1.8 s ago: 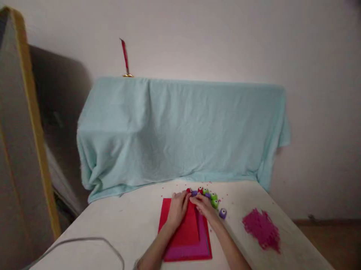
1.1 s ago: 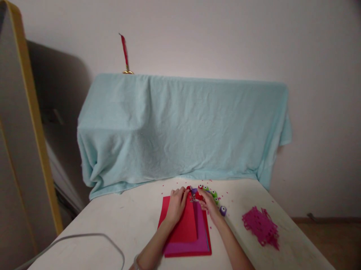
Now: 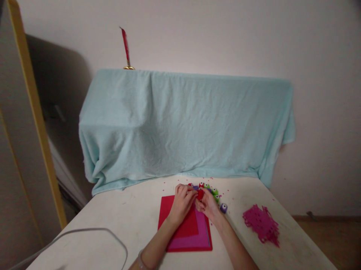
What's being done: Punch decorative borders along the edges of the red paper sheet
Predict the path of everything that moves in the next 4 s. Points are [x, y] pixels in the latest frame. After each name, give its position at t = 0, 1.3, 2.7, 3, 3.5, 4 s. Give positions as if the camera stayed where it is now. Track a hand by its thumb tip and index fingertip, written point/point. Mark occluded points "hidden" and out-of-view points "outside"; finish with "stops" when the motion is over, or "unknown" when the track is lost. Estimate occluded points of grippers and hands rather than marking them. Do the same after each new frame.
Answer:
left hand: [195, 197]/[198, 193] [195, 195]/[197, 195] [185, 190]/[185, 191] stops

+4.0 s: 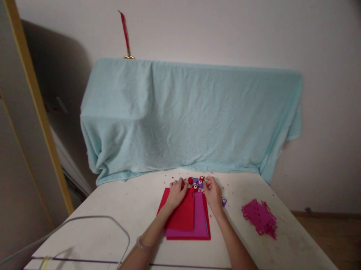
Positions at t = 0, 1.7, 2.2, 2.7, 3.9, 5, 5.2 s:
purple craft punch: [201, 185] [206, 178] [197, 183] [197, 185] [194, 188] stops
right hand: [205, 182]/[205, 180] [207, 183]/[210, 178] [198, 186]/[198, 179] [196, 189]/[195, 181] [194, 189]/[194, 186] stops

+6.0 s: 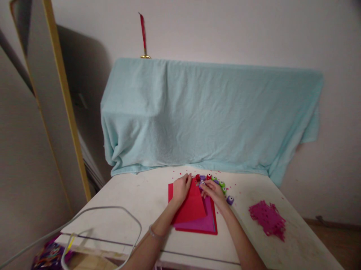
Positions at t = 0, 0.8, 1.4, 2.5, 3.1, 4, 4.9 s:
right hand: [203, 185]/[203, 185] [202, 187]/[202, 185] [199, 193]/[199, 185] [199, 195]/[198, 188] stops

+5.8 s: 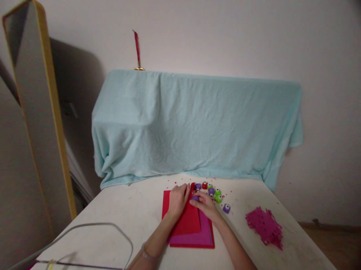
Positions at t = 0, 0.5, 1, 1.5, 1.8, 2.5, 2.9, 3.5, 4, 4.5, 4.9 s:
purple craft punch: [195, 199] [195, 198] [196, 198] [197, 195] [203, 210] [222, 264] [222, 264] [223, 262] [220, 210] [214, 189] [212, 192]
right hand: [192, 203]/[192, 197] [191, 201]/[191, 198] [191, 200]/[192, 197] [194, 197]/[194, 193] [201, 190]/[199, 189] [202, 190]/[201, 193] [206, 187]/[204, 191] [216, 256]/[219, 247] [218, 209]/[217, 201] [210, 191]/[212, 185] [209, 191]/[211, 186]

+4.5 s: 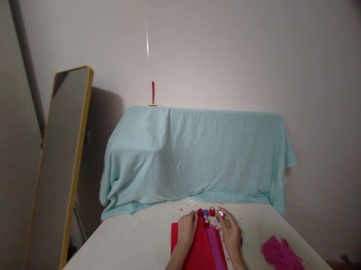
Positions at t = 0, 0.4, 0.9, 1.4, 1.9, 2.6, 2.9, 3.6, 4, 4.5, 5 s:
red paper sheet: [198, 246] [199, 253] [198, 251] [195, 251] [194, 249] [193, 250] [193, 250] [193, 251] [194, 250] [193, 251] [194, 246]
purple craft punch: [222, 214] [221, 218] [222, 213] [215, 216] [211, 220] [214, 217] [217, 218] [216, 217] [213, 219] [210, 220] hidden
left hand: [196, 213]/[196, 220] [197, 214]/[197, 220] [198, 213]/[196, 219] [195, 214]/[192, 219] [194, 214]/[190, 219] [193, 215]/[190, 219] [193, 215]/[189, 220] [193, 216]/[189, 219] [193, 216]/[190, 219] [193, 216]/[190, 220] [191, 213]/[189, 216]
right hand: [219, 217]/[220, 210] [218, 217]/[219, 211] [220, 214]/[222, 210] [213, 216]/[213, 207] [209, 224]/[208, 215] [214, 215]/[212, 212] [218, 208]/[212, 213] [218, 211]/[216, 217] [212, 213]/[212, 216] [206, 219]/[207, 222] [203, 222]/[205, 228]

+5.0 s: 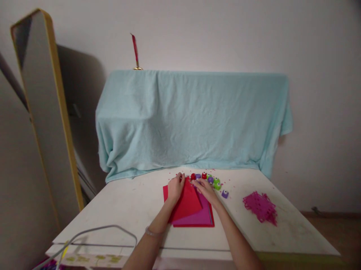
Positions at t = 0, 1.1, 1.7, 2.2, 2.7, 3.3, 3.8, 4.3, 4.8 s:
right hand: [194, 183]/[196, 187] [194, 182]/[195, 187] [193, 188]/[192, 187] [192, 191]/[191, 186] [192, 190]/[193, 188] [192, 192]/[191, 188] stops

